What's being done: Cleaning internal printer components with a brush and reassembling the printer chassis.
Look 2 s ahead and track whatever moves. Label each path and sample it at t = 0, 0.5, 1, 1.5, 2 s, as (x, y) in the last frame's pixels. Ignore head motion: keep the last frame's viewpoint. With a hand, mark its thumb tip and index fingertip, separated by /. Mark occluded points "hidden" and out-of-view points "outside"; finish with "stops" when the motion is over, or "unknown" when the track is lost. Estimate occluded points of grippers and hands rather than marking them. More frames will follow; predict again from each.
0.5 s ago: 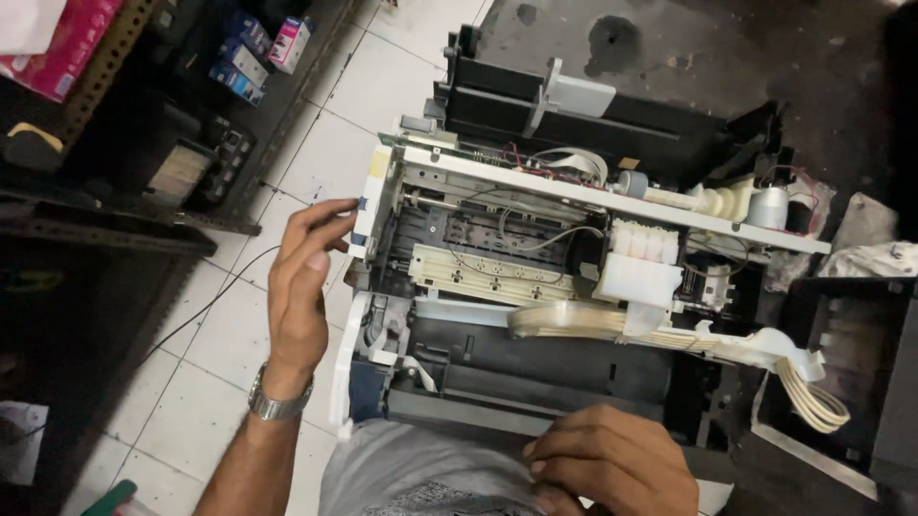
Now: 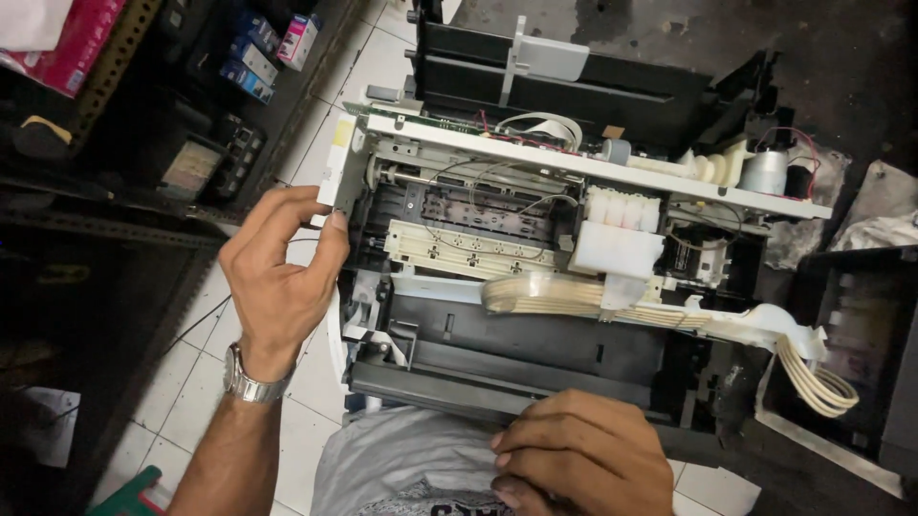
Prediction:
opened inkjet printer chassis: (552, 247) (552, 248) (539, 255) (495, 266) (502, 251)
left hand: (334, 210)/(328, 213) (325, 216)/(320, 226) (328, 215)/(317, 231) (319, 221)/(311, 229) (303, 209)/(302, 218)
right hand: (488, 474)/(495, 466) (487, 472)/(494, 465) (489, 463)/(493, 459) (491, 220)/(498, 166) (482, 162)/(468, 117)

